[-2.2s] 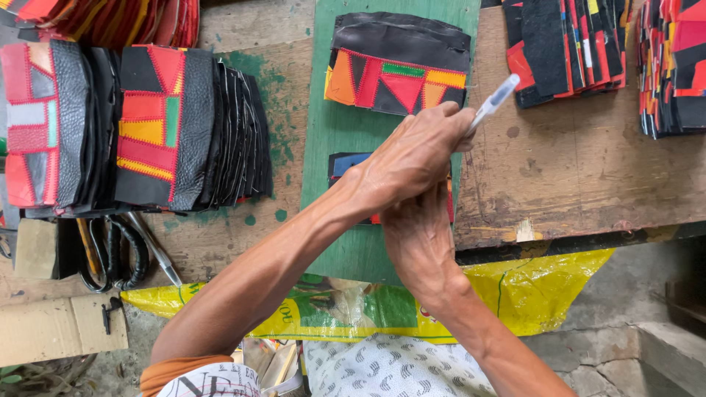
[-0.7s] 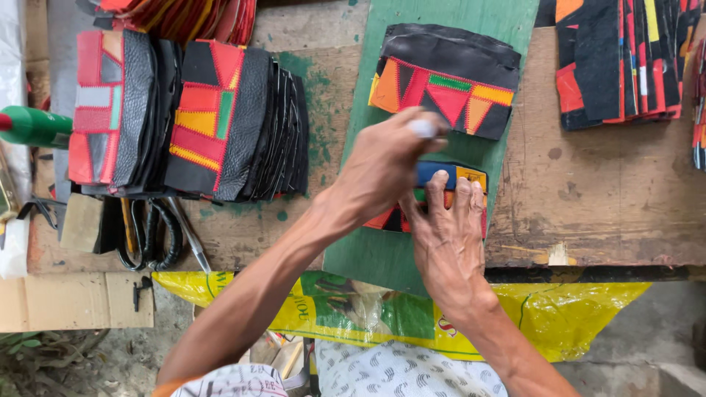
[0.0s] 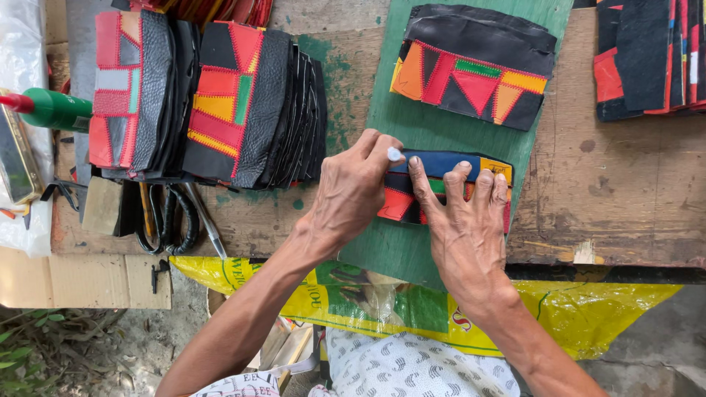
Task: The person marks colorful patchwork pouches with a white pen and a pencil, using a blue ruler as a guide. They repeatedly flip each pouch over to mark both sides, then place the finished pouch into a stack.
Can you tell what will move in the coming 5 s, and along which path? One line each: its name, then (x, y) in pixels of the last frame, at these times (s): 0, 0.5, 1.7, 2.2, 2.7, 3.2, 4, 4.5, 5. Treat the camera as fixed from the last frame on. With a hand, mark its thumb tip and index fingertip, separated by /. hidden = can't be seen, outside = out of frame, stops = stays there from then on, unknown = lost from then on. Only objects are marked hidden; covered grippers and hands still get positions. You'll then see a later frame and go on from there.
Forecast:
white pen: (394, 156) (399, 147) (412, 156) (520, 126) (527, 155) (507, 132) (341, 156) (360, 148) (371, 143)
blue ruler template with yellow end: (450, 167) (450, 166) (455, 162) (458, 165) (460, 165) (453, 176) (438, 223) (442, 219) (448, 219)
left hand: (391, 163)/(392, 151) (396, 163)/(389, 153) (412, 168)/(409, 159) (528, 161)/(523, 151) (501, 176)/(514, 162) (497, 166)/(502, 155) (379, 164)/(386, 167) (390, 158)/(394, 158) (395, 161)/(397, 158)
right hand: (444, 211)/(414, 161) (446, 211)/(415, 161) (447, 214)/(427, 165) (428, 222)/(436, 184) (425, 220)/(428, 181) (446, 217)/(441, 190) (465, 244)/(464, 232) stops

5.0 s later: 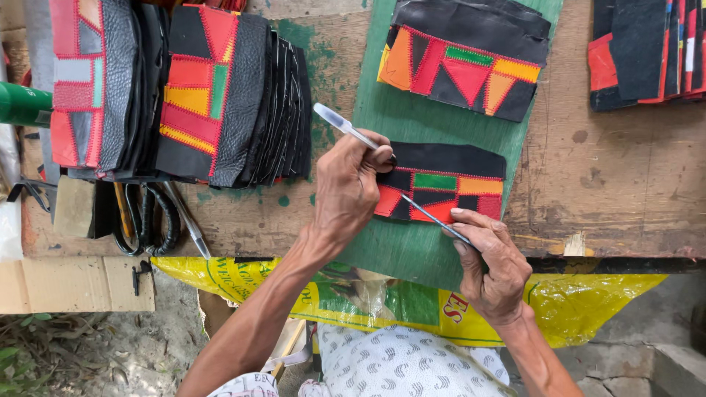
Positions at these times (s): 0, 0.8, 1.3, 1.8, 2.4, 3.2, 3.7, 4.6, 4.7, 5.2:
white pen: (355, 133) (457, 111) (468, 124) (493, 126) (502, 152) (326, 172) (333, 172) (284, 216) (263, 203) (207, 32)
blue ruler template with yellow end: (439, 223) (472, 256) (466, 258) (469, 255) (464, 258) (558, 229) stops
patchwork pouch with red and black patches: (440, 185) (440, 185) (440, 185) (440, 185) (440, 185) (440, 185) (435, 190) (463, 74) (461, 66) (465, 38)
patchwork pouch with red and yellow stripes: (213, 96) (213, 96) (213, 96) (213, 96) (213, 96) (213, 96) (213, 96) (213, 96) (213, 96) (198, 130)
left hand: (382, 153)/(383, 149) (478, 146)/(479, 145) (480, 152)/(483, 148) (487, 160)/(492, 149) (492, 167)/(499, 153) (347, 196)/(342, 182) (351, 201)/(344, 181) (295, 231)/(287, 214) (271, 219)/(255, 202) (189, 82)/(174, 7)
right hand: (456, 235)/(457, 226) (475, 261)/(485, 253) (468, 261)/(476, 257) (471, 260)/(481, 254) (465, 258)/(477, 251) (532, 209)/(554, 193) (467, 204)/(507, 162) (454, 156)/(478, 11) (457, 140)/outside (531, 172)/(576, 129)

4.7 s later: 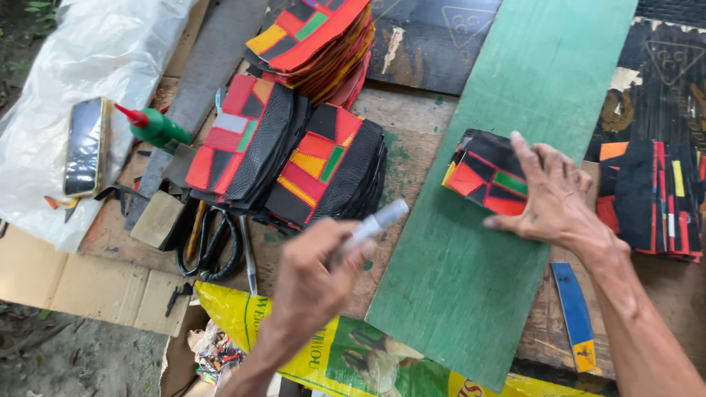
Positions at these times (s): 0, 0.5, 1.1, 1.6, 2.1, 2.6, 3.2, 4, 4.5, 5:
white pen: (364, 232) (349, 117) (434, 194) (408, 209) (557, 251) (477, 212) (479, 213) (482, 213) stops
blue ruler template with yellow end: (574, 315) (574, 315) (569, 295) (597, 292) (552, 260) (490, 241) stops
patchwork pouch with red and black patches: (498, 176) (503, 160) stops
patchwork pouch with red and yellow stripes: (323, 168) (312, 174) (484, 256) (474, 267) (474, 267) (472, 260) (467, 260) stops
left hand: (367, 244)/(357, 230) (322, 142)/(337, 100) (442, 223)/(432, 226) (411, 236)/(405, 218) (490, 242)/(496, 241) (457, 231)/(462, 223) (456, 231)/(458, 226) stops
right hand: (489, 228)/(520, 136) (547, 261)/(582, 235) (562, 326)/(586, 311) (610, 314)/(616, 306) (578, 264)/(599, 247) (466, 312)/(471, 288) (451, 326)/(463, 286) (447, 307)/(468, 275) (443, 303)/(470, 266) (443, 302)/(470, 265)

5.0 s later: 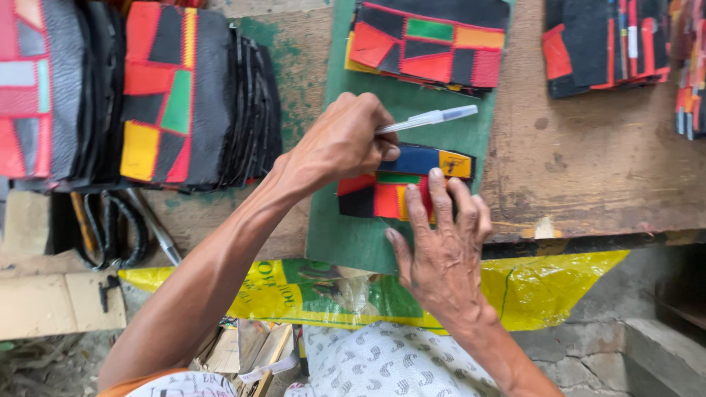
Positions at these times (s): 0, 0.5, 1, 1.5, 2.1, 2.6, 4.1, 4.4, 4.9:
white pen: (419, 121) (403, 125) (400, 125) (402, 122) (405, 124) (403, 124) (407, 134) (417, 116) (496, 117)
left hand: (389, 152)/(391, 142) (356, 148)/(365, 139) (354, 150)/(366, 141) (357, 150)/(368, 139) (360, 148)/(367, 139) (357, 148)/(365, 140) (364, 146)/(367, 135) (375, 139)/(379, 122) (496, 147)/(500, 139)
right hand: (391, 236)/(411, 187) (392, 236)/(409, 189) (392, 234)/(410, 190) (393, 234)/(410, 189) (393, 233)/(412, 189) (393, 235)/(410, 191) (375, 217)/(388, 162) (373, 211)/(394, 160) (372, 211)/(394, 167)

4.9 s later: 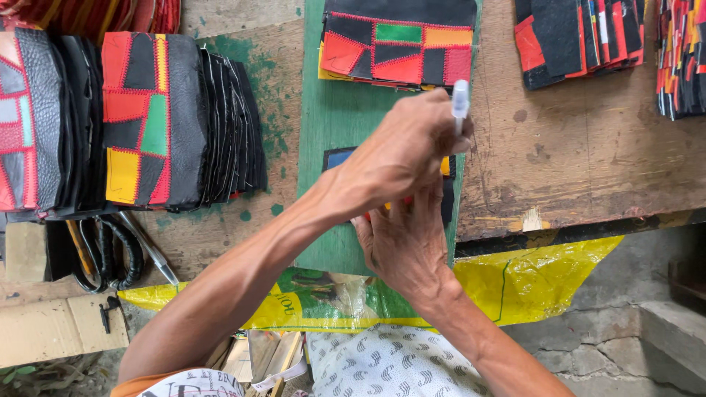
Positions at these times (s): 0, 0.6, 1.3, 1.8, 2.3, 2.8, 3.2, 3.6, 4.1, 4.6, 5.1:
white pen: (459, 114) (499, 128) (496, 110) (488, 108) (302, 128) (339, 124) (397, 108) (290, 166) (312, 167) (294, 138) (323, 159)
left hand: (462, 143)/(464, 134) (458, 159)/(472, 152) (452, 139)/(470, 129) (452, 138)/(466, 127) (323, 146)/(319, 139) (333, 148)/(332, 136) (389, 137)/(407, 117) (311, 165)/(309, 152) (324, 168)/(320, 158) (325, 154)/(323, 148) (335, 162)/(331, 152)
right hand: (352, 215)/(368, 171) (359, 220)/(372, 179) (355, 217)/(371, 173) (356, 216)/(370, 176) (351, 219)/(352, 167) (353, 218)/(356, 166) (353, 218)/(360, 173) (352, 216)/(345, 164) (352, 215)/(345, 163) (354, 213)/(357, 164) (356, 213)/(359, 163)

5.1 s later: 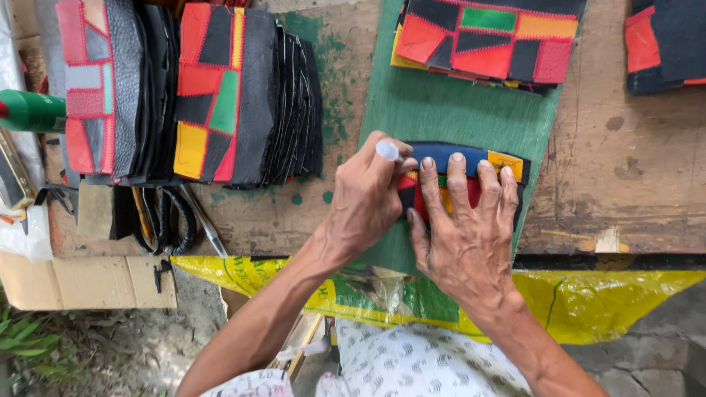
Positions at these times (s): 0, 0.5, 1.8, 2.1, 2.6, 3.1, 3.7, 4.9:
white pen: (390, 152) (456, 120) (424, 99) (324, 141) (345, 144) (350, 130) (420, 182) (361, 143)
blue ruler template with yellow end: (460, 161) (474, 158) (459, 179) (483, 142) (564, 182) (557, 181) (580, 192) (615, 192)
left hand: (402, 157)/(402, 146) (460, 164)/(468, 149) (453, 146)/(461, 135) (365, 151)/(371, 150) (383, 151)/(385, 147) (384, 147)/(386, 147) (409, 180)/(417, 168) (392, 147)/(403, 149)
right hand: (414, 212)/(427, 161) (415, 214)/(433, 166) (449, 201)/(452, 170) (500, 163)/(527, 157) (542, 205)/(559, 209) (536, 209)/(553, 216) (562, 214)/(574, 206) (606, 219)/(600, 202)

